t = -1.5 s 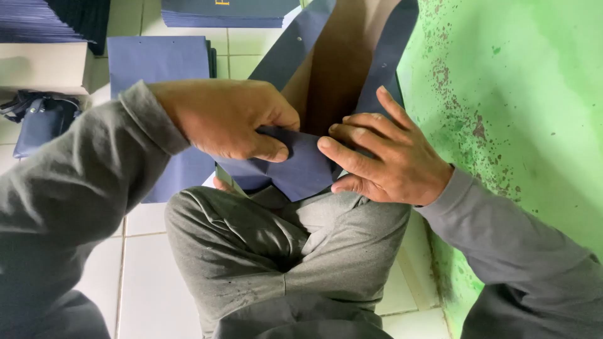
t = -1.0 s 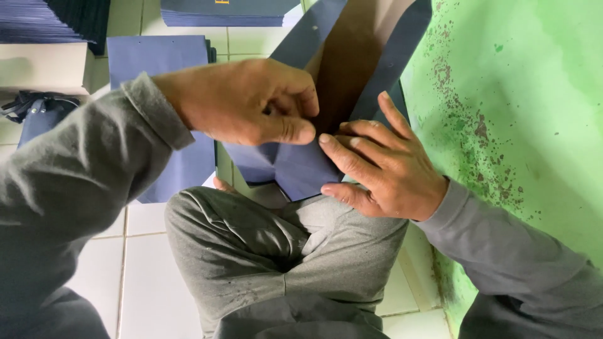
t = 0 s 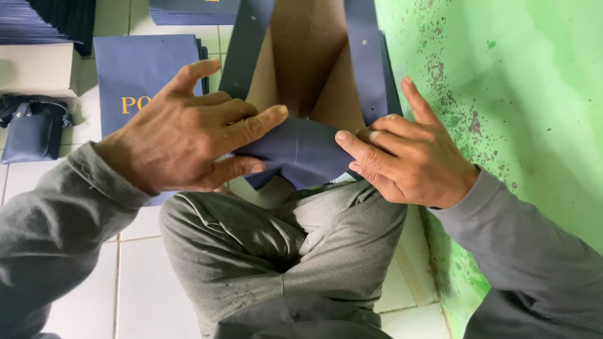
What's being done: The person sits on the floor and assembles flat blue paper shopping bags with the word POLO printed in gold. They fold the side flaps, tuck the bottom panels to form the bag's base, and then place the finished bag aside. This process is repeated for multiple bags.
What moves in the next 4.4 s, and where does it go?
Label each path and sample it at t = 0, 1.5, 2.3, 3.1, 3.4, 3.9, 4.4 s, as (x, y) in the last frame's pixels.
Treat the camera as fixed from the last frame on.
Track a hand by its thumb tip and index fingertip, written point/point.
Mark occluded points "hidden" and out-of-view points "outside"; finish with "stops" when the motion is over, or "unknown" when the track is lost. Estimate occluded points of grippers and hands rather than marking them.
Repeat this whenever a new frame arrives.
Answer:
blue POLO paper bag: (301, 104) (292, 105) (283, 108) (258, 98) (267, 91) (270, 82) (276, 95)
left hand: (260, 166)/(278, 112) (279, 170)/(261, 161) (231, 161)/(236, 148) (250, 119)/(244, 115) (236, 154)/(257, 101) (261, 83)/(259, 75) (200, 29)/outside
right hand: (354, 158)/(340, 136) (356, 141)/(360, 140) (335, 160)/(338, 146) (299, 130)/(287, 110) (323, 101)/(318, 111) (294, 129)/(289, 80) (333, 78)/(319, 86)

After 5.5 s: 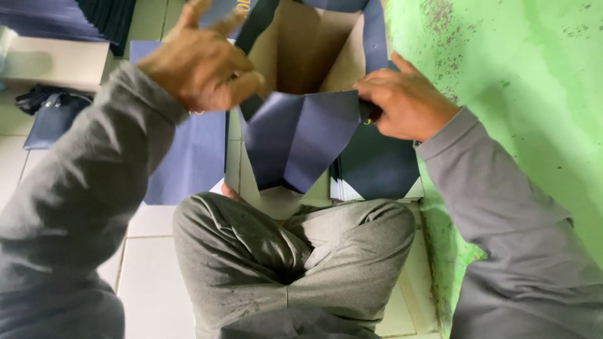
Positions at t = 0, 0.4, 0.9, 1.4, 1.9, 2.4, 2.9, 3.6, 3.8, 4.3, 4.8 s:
blue POLO paper bag: (306, 94) (309, 104) (315, 107) (317, 110) (312, 105) (303, 106) (298, 111) (303, 113) (304, 112) (309, 111) (325, 110)
left hand: (246, 78)/(246, 87) (288, 162)/(276, 157) (264, 181)/(271, 181) (285, 151)/(297, 133) (275, 160)/(287, 113) (274, 165)/(280, 132) (271, 161)/(248, 160) (288, 139)/(276, 137) (283, 156)/(298, 103) (281, 151)/(251, 102) (274, 135)/(270, 102)
right hand: (374, 111)/(356, 96) (373, 174)/(330, 107) (349, 184)/(374, 169) (345, 166)/(352, 164) (332, 148)/(332, 153) (328, 185)/(322, 110) (328, 170)/(331, 144) (328, 154)/(342, 150) (339, 151)/(352, 156) (333, 146)/(333, 132) (315, 179)/(315, 115)

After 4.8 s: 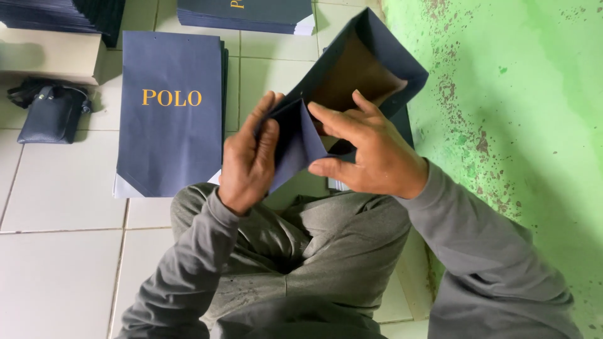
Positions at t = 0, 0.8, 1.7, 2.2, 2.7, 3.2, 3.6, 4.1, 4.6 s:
blue POLO paper bag: (325, 104) (327, 71) (281, 111) (267, 119) (278, 118) (295, 108) (291, 107) (287, 108) (281, 115)
left hand: (275, 128)/(270, 95) (272, 131)/(275, 108) (223, 97)/(230, 89) (235, 87)/(233, 90) (230, 102)/(212, 100) (228, 87)/(210, 95) (235, 83)/(234, 69) (241, 71)/(239, 68) (301, 87)/(291, 82)
right hand: (315, 172)/(315, 108) (273, 120)/(280, 97) (257, 89)/(273, 93) (250, 91)/(264, 97) (244, 96)/(254, 102) (383, 71)/(390, 78) (354, 118)/(345, 79) (342, 76)/(336, 50) (314, 80)/(317, 85)

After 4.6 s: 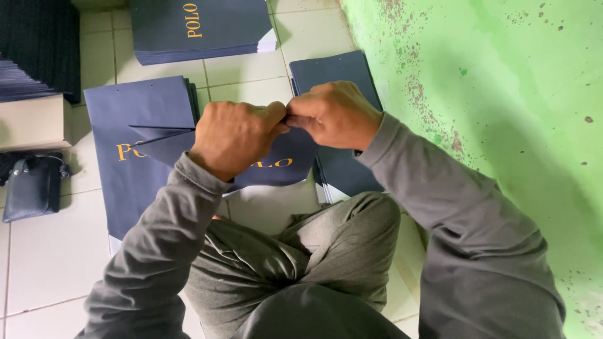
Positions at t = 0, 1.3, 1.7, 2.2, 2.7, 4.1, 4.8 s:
blue POLO paper bag: (264, 155) (254, 161) (257, 163) (270, 167) (270, 169) (275, 158) (217, 118)
left hand: (278, 124)/(267, 121) (278, 109)/(270, 112) (276, 113)/(270, 113) (267, 105)/(238, 114) (243, 136)/(187, 142) (237, 191)/(222, 198) (181, 186)/(162, 164)
right hand: (289, 116)/(293, 119) (303, 117)/(305, 119) (307, 118)/(307, 128) (332, 94)/(330, 101) (279, 132)/(297, 109) (314, 174)/(317, 172) (272, 151)/(275, 155)

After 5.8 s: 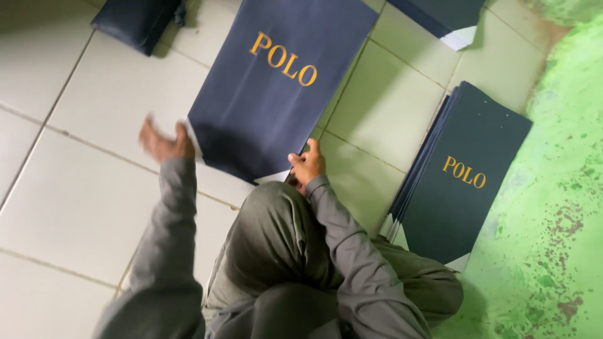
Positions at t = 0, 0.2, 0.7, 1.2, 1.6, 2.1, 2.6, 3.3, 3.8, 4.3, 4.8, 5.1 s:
blue POLO paper bag: (275, 80) (271, 86) (269, 80) (272, 82) (262, 65) stops
blue POLO paper bag: (459, 184) (459, 184) (459, 184) (459, 184) (459, 184) (459, 184) (459, 184) (465, 165) (468, 168) (427, 163) (439, 120) (442, 129)
left hand: (184, 124)/(150, 115) (200, 152)/(169, 158) (200, 138)/(158, 136) (204, 142)/(180, 133) (211, 144)/(178, 126) (397, 207)/(396, 197) (402, 206)/(391, 188) (419, 209)/(404, 191) (416, 189)/(399, 179) (381, 170)/(382, 153) (364, 152)/(373, 138) (380, 146)/(381, 120)
right hand: (292, 157)/(308, 143) (291, 161)/(311, 140) (289, 159)/(311, 138) (285, 163)/(307, 144) (342, 177)/(354, 156) (450, 233)/(455, 231) (437, 238)/(440, 244) (454, 242)/(451, 247) (461, 245)/(454, 247) (425, 220)/(427, 208) (443, 167)/(452, 160) (436, 181)/(451, 171)

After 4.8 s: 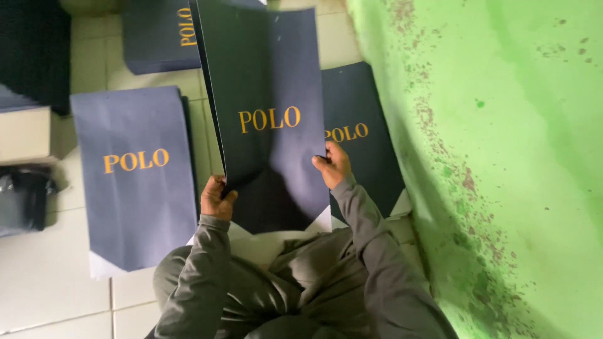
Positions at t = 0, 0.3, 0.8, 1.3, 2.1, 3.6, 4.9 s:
blue POLO paper bag: (271, 132) (260, 143) (223, 197) (217, 233) (216, 207) (228, 206) (220, 228)
left hand: (236, 194)/(229, 181) (215, 191)/(195, 175) (136, 209)/(21, 211) (100, 196)/(45, 204) (158, 228)/(79, 206) (185, 316)/(174, 309) (142, 313)/(155, 262)
right hand: (312, 159)/(315, 149) (305, 176)/(310, 161) (300, 180)/(300, 163) (257, 203)/(244, 205) (249, 176)/(202, 171) (269, 118)/(247, 93) (288, 211)/(358, 198)

